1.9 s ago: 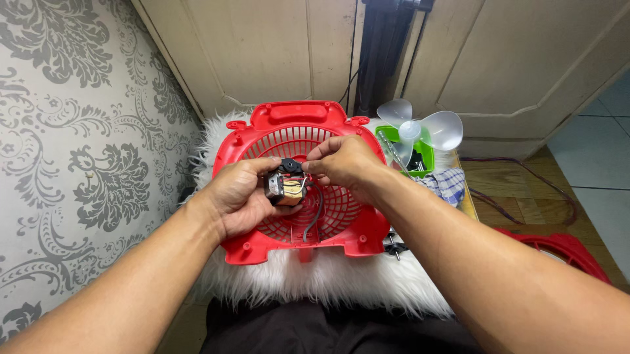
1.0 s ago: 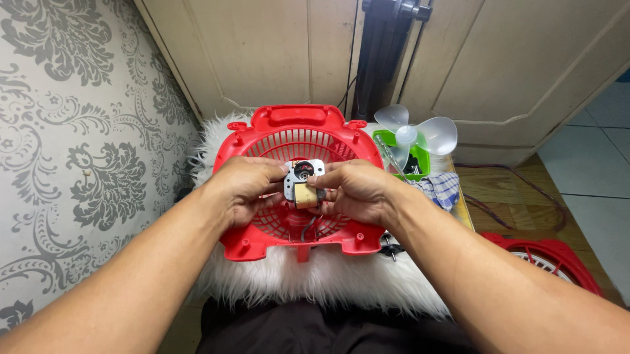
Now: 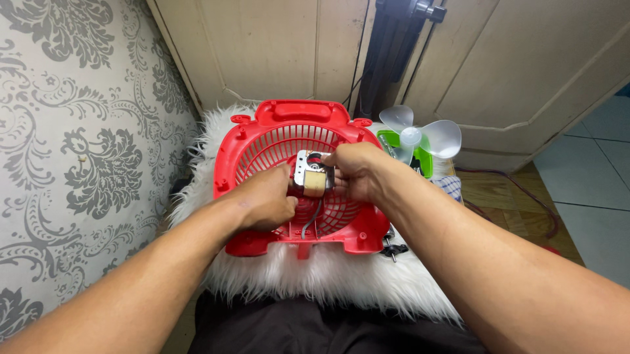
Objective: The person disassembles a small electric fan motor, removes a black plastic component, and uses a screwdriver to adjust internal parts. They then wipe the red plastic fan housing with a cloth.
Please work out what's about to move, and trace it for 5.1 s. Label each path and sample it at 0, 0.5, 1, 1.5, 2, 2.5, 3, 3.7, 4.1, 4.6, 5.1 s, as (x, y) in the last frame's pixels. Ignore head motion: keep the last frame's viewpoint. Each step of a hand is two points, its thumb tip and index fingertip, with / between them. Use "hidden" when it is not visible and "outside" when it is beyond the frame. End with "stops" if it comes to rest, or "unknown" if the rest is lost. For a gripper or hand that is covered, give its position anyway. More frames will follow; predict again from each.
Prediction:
small metal fan motor with yellow coil: (314, 173) (306, 194) (305, 198) (317, 175) (316, 183) (315, 183) (311, 189) (304, 189) (307, 191) (305, 187) (300, 190)
left hand: (292, 203)/(287, 185) (289, 200)/(288, 195) (291, 201)/(286, 207) (284, 203)/(271, 200) (293, 210)/(287, 202) (285, 223)/(284, 200) (288, 197)/(286, 195) (319, 200)/(296, 191) (317, 207)/(288, 202) (318, 205)/(296, 204) (310, 206)/(286, 203)
right hand: (326, 157)/(320, 163) (311, 177)/(314, 182) (308, 181)/(309, 187) (328, 158)/(326, 166) (326, 167)/(323, 172) (326, 168)/(323, 172) (320, 172)/(323, 179) (313, 170)/(312, 175) (346, 140)/(335, 147) (353, 149)/(343, 151) (319, 192)/(314, 187)

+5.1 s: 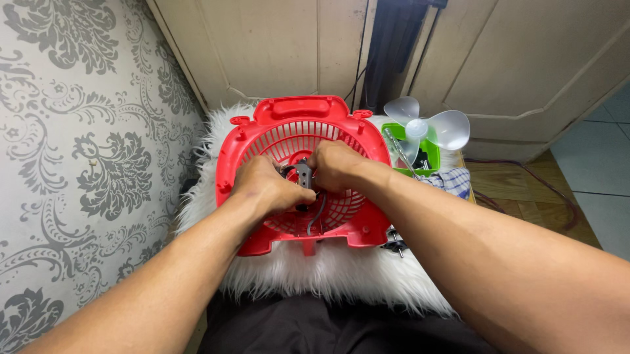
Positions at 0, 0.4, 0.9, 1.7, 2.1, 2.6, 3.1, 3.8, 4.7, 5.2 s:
rotor shaft with black plastic bracket: (397, 244) (397, 244) (397, 244) (397, 244) (397, 244) (397, 244) (397, 244) (397, 244) (396, 220) (404, 201)
black plastic rear bearing bracket: (302, 162) (300, 164) (298, 166) (301, 170) (301, 170) (304, 169) (313, 169) hidden hidden hidden
left hand: (311, 199)/(287, 197) (310, 200)/(286, 193) (316, 195)/(277, 163) (317, 195)/(282, 176) (320, 194)/(283, 172) (320, 200)/(284, 167) (297, 170)/(301, 171) (293, 175)/(295, 175) (287, 174)/(293, 169) (288, 173)/(292, 167)
right hand: (320, 185)/(316, 179) (316, 176)/(314, 178) (318, 165)/(315, 162) (327, 168)/(311, 172) (330, 175)/(313, 168) (327, 173)/(323, 163) (330, 170)/(316, 169) (406, 175)/(402, 178) (387, 234)/(388, 211) (394, 214)/(399, 195)

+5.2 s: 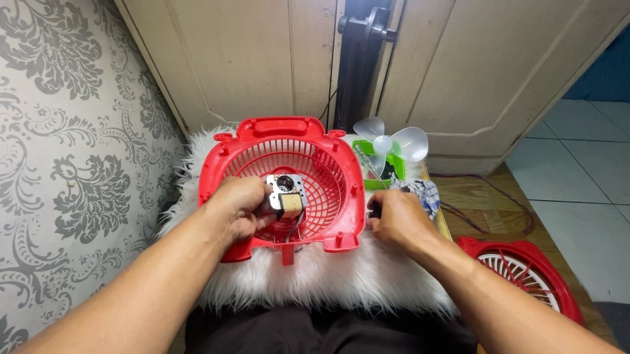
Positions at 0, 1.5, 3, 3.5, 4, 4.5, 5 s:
rotor shaft with black plastic bracket: (375, 209) (299, 176) (290, 173) (286, 173) (290, 178) stops
left hand: (269, 189)/(273, 185) (277, 189)/(279, 189) (268, 188)/(276, 186) (269, 187)/(278, 187) (279, 170)/(289, 178) (277, 171)/(284, 181) (277, 172)/(283, 180)
right hand: (368, 222)/(372, 205) (302, 190)/(295, 170) (314, 165)/(312, 167) (302, 170)/(297, 177) (303, 175)/(298, 179) (308, 172)/(302, 176) (305, 174)/(300, 174)

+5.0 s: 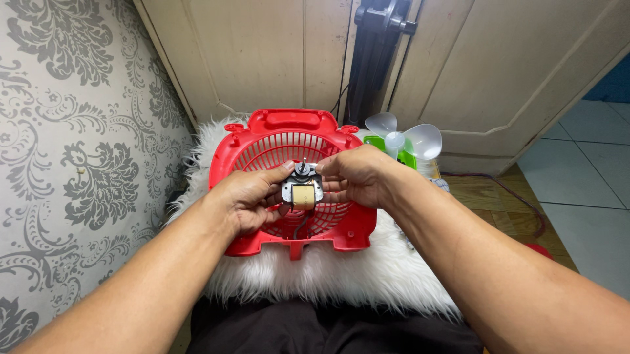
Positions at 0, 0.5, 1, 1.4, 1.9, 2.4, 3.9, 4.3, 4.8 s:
right hand: (317, 168)/(311, 167) (316, 159)/(314, 161) (316, 162)/(316, 161) (317, 163)/(318, 163) (318, 167)/(319, 168) (320, 169)/(321, 171) (384, 157)/(385, 155) (418, 174)/(397, 170) (409, 180)/(388, 180)

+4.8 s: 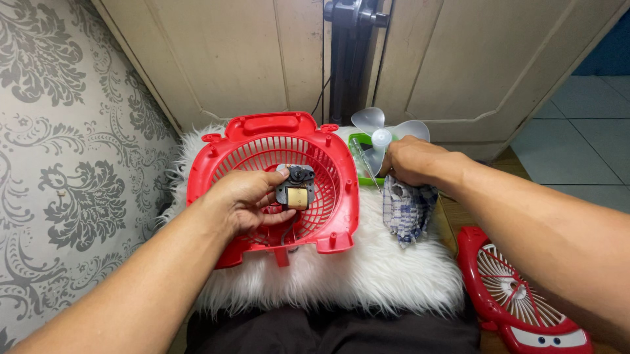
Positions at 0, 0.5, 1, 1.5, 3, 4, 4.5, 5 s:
long thin screw: hidden hidden (348, 146) (313, 166) hidden hidden hidden hidden
right hand: (400, 175)/(379, 176) (393, 173)/(385, 174) (359, 151)/(354, 146) (315, 165)/(313, 147) (307, 160)/(321, 166) (319, 166)/(316, 185) (397, 169)/(395, 168) (395, 168)/(397, 161)

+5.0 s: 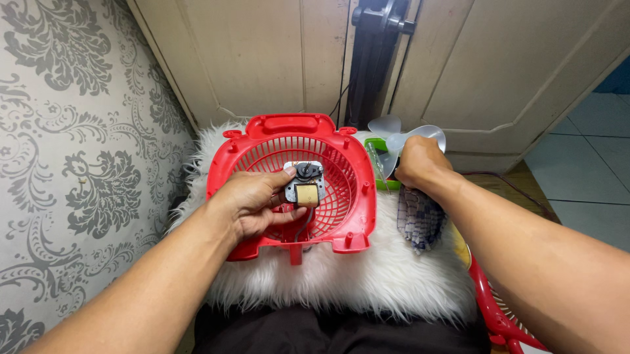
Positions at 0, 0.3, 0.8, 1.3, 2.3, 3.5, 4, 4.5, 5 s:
rotor shaft with black plastic bracket: (307, 172) (309, 172) (320, 176) hidden hidden hidden (300, 165) stops
long thin screw: hidden (407, 154) (311, 159) hidden hidden hidden hidden hidden hidden
clear-handled screwdriver: (376, 160) (376, 160) (376, 160) (376, 160) (376, 160) (376, 160) (375, 157) (389, 159) (390, 170)
left hand: (291, 170)/(301, 175) (294, 170)/(303, 175) (304, 173)/(310, 177) (310, 173)/(317, 184) (306, 175)/(304, 179) (308, 179)/(303, 193) (288, 167)/(298, 174) (283, 165)/(295, 169) (299, 169)/(304, 177)
right hand: (409, 175)/(412, 167) (410, 165)/(412, 153) (322, 149)/(322, 142) (308, 168)/(312, 162) (302, 178)/(314, 178) (305, 157)/(316, 160) (375, 176)/(398, 169) (405, 139)/(411, 139) (387, 189)/(395, 186)

